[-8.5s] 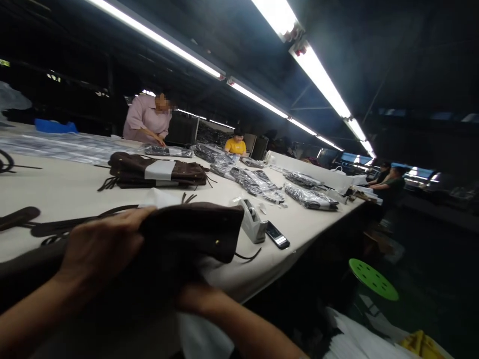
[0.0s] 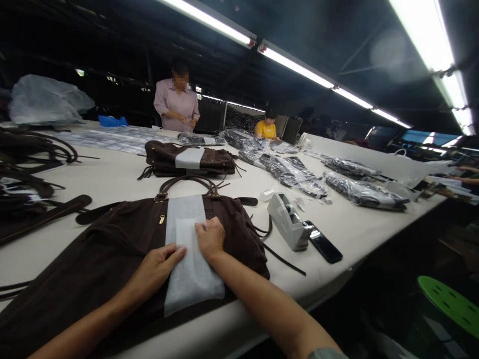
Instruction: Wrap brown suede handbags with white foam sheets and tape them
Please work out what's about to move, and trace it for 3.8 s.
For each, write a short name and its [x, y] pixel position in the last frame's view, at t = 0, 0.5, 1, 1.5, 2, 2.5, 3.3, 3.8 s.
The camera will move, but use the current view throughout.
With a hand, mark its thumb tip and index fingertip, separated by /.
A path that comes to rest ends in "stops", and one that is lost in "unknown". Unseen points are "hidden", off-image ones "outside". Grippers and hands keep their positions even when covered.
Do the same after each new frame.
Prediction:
left hand: [189, 252]/[187, 262] [187, 252]/[175, 267] [185, 255]/[178, 271] [181, 254]/[178, 264] [182, 256]/[178, 264] [188, 261]/[176, 271] [186, 258]/[178, 266] [185, 256]/[179, 265]
right hand: [200, 223]/[202, 227] [203, 197]/[206, 197] [208, 193]/[210, 196] [221, 201]/[223, 200] [215, 210]/[224, 203] [220, 222]/[228, 208] [216, 234]/[217, 239] [217, 232]/[217, 235]

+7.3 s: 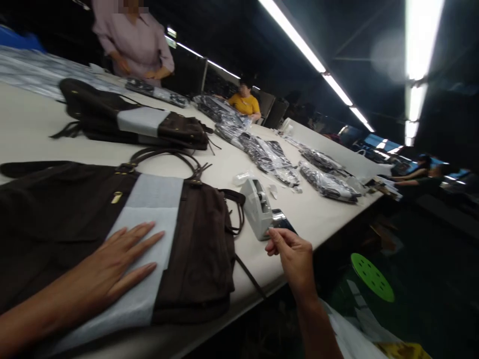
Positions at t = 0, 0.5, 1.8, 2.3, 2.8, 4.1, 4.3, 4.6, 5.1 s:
piece of clear tape: [266, 235] [157, 212] [167, 210] stops
piece of clear tape: hidden hidden [273, 210] [280, 211] [263, 233] [144, 218] [139, 215] [136, 210] [148, 205]
right hand: [269, 230]/[265, 237] [154, 201]/[152, 202] [276, 204]/[274, 215] [279, 206]/[279, 211] [261, 228]/[258, 235] [138, 230]/[156, 226] [142, 223]/[153, 221] [143, 232]/[139, 218] [137, 227]/[142, 207]

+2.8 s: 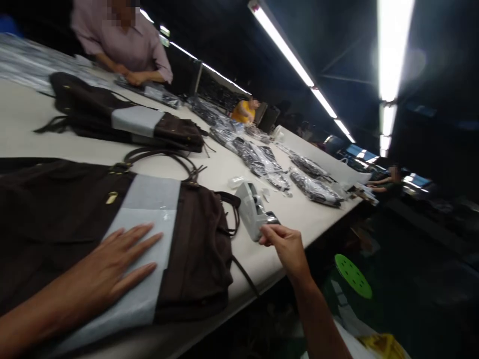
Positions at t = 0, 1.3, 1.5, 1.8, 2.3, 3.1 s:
piece of clear tape: [260, 233] [142, 219] [138, 215] [135, 211] [147, 206] [147, 206]
left hand: [149, 272]/[160, 241] [151, 270]/[162, 238] [149, 271]/[158, 247] [150, 271]/[159, 247] [144, 269]/[154, 250] [142, 270]/[146, 247]
right hand: [259, 229]/[256, 235] [135, 231]/[154, 227] [140, 223]/[151, 222] [142, 233]/[137, 219] [135, 228]/[140, 208] [228, 245]/[227, 242]

